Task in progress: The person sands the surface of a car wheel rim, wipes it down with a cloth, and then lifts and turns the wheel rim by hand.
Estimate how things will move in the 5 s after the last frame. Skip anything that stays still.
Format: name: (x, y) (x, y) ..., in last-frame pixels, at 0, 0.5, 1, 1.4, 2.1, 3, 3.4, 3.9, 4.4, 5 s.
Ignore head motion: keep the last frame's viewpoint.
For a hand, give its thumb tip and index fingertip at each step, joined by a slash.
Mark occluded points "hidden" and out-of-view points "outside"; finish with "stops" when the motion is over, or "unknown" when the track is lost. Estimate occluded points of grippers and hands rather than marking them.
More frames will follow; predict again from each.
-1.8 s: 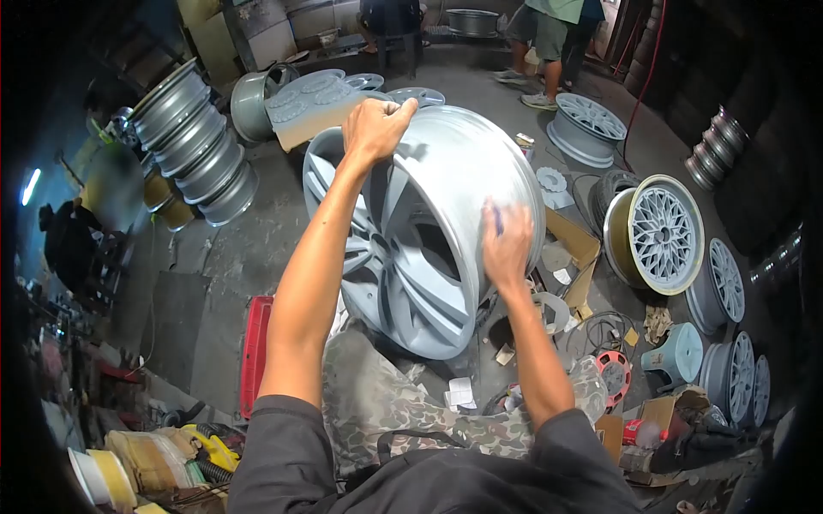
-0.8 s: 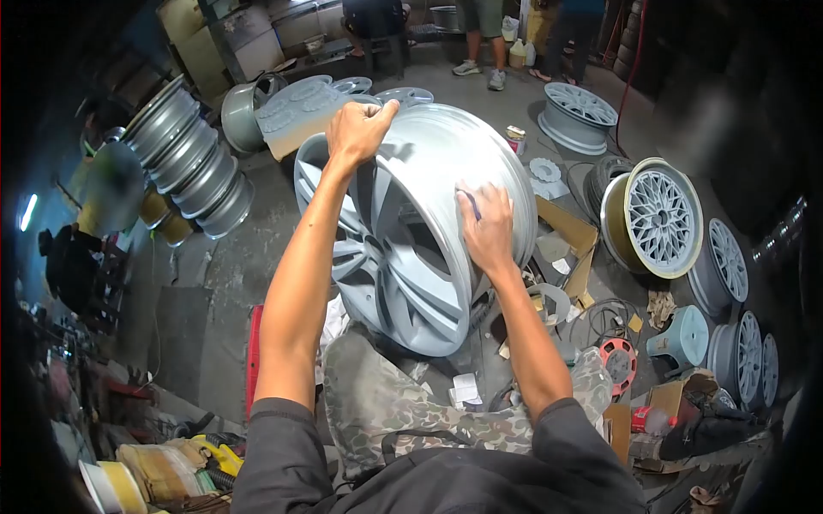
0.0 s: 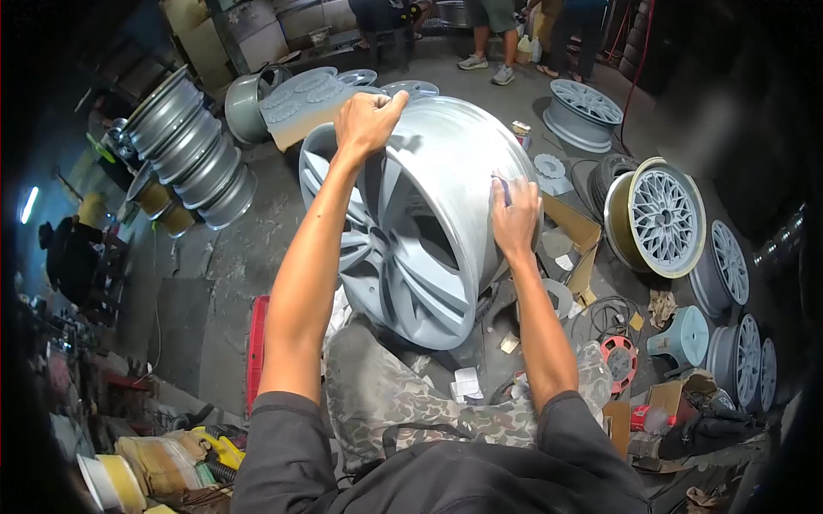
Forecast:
purple sandpaper piece: (505, 190) (505, 188) (517, 206) (513, 193) (541, 226) (539, 233) (542, 235) stops
right hand: (494, 187)/(497, 177) (495, 183)/(496, 170) (506, 195)/(504, 185) (505, 187)/(504, 176) (532, 222)/(529, 214) (532, 227)/(529, 217) (535, 229)/(532, 218) stops

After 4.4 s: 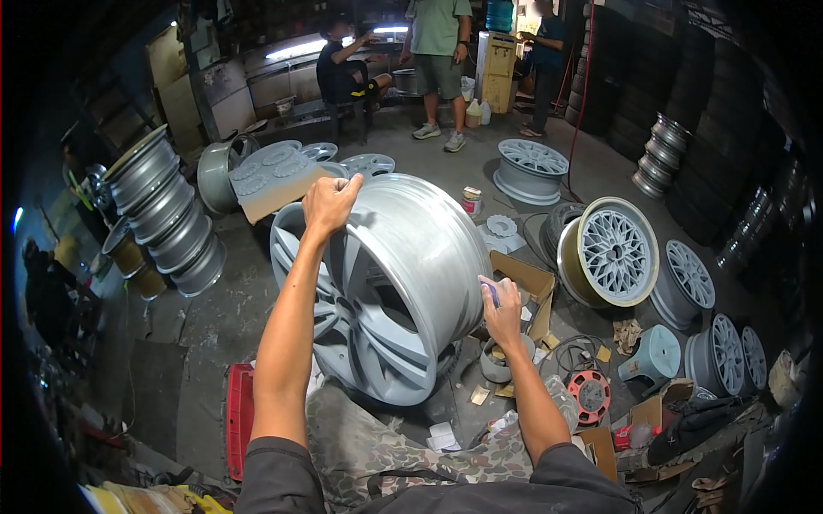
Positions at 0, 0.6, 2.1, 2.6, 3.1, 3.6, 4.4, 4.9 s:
purple sandpaper piece: (492, 293) (492, 294) (521, 309) (530, 304) (525, 301) (531, 304) (525, 306) (514, 306)
right hand: (486, 288)/(484, 278) (486, 290)/(484, 279) (516, 305)/(514, 296) (525, 302)/(524, 293) (521, 298)/(519, 289) (528, 300)/(526, 293) (521, 304)/(519, 295) (507, 302)/(507, 291)

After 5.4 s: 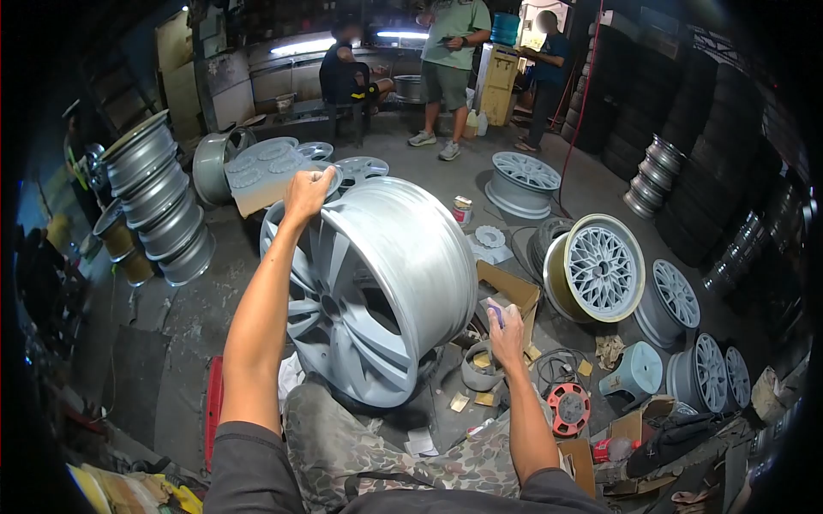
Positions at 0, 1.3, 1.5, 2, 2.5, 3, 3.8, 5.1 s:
purple sandpaper piece: (498, 315) (477, 289) (456, 278) (445, 274) (446, 274) (451, 271) (450, 272) (438, 254)
right hand: (492, 310)/(492, 300) (471, 286)/(472, 274) (449, 275)/(450, 262) (441, 270)/(441, 257) (441, 273)/(440, 258) (443, 265)/(443, 255) (441, 262)/(439, 254) (432, 252)/(431, 242)

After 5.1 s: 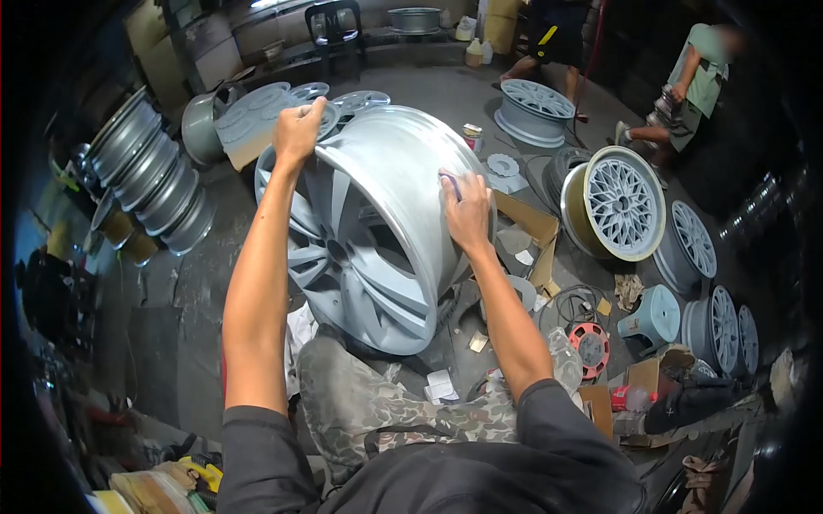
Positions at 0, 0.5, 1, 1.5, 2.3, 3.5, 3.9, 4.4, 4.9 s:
purple sandpaper piece: (453, 185) (483, 221) (550, 201) (440, 212) (437, 225) (443, 203) (453, 194) (457, 187) (460, 201)
right hand: (445, 183)/(444, 172) (480, 224)/(479, 217) (547, 196)/(549, 204) (438, 211)/(437, 196) (429, 224)/(428, 205) (439, 201)/(437, 188) (448, 196)/(445, 183) (452, 190)/(448, 176) (454, 198)/(454, 187)

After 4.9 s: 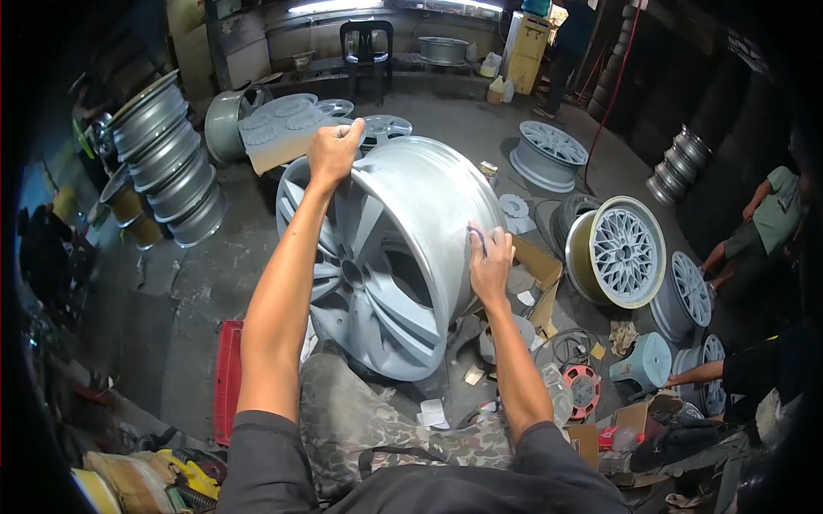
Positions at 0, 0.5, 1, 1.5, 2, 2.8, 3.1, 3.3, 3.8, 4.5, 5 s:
purple sandpaper piece: (478, 239) (543, 286) (542, 308) (548, 308) (548, 307) (548, 307) (550, 308) (552, 308) (555, 311) (565, 319) (570, 328)
left hand: (361, 120)/(350, 149) (377, 130)/(360, 151) (468, 269)/(446, 204) (486, 250)/(460, 187) (513, 285)/(481, 241) (508, 286)/(484, 224) (495, 341)/(467, 295) (504, 270)/(471, 236) (499, 366)/(472, 328) (488, 276)/(459, 220) (467, 282)/(454, 230)
right hand: (474, 236)/(474, 225) (539, 280)/(538, 269) (540, 306)/(538, 305) (545, 303)/(544, 303) (546, 302)/(544, 302) (544, 303)/(542, 303) (546, 302)/(545, 308) (550, 304)/(548, 305) (552, 306)/(551, 308) (563, 315)/(561, 320) (566, 323)/(565, 328)

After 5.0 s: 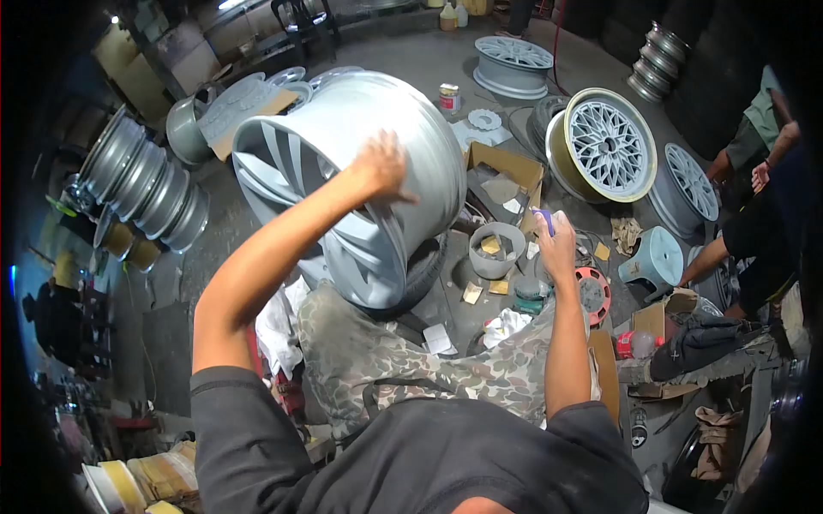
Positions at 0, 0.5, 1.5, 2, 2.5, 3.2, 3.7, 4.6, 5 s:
purple sandpaper piece: (547, 221) (413, 172) (398, 155) (389, 153) (404, 150) (399, 161) (399, 165) (417, 147) (414, 130)
left hand: (419, 192)/(394, 146) (305, 70)/(289, 108) (305, 73)/(294, 107) (305, 74)/(298, 108) (304, 74)/(296, 108) (304, 73)/(291, 109) (304, 73)/(289, 109) (303, 74)/(295, 110) (305, 73)/(297, 107)
right hand: (540, 216)/(542, 223) (407, 175)/(406, 167) (394, 147)/(397, 141) (382, 153)/(381, 140) (397, 151)/(400, 145) (391, 158)/(392, 149) (391, 164)/(392, 157) (410, 144)/(407, 135) (406, 130)/(406, 122)

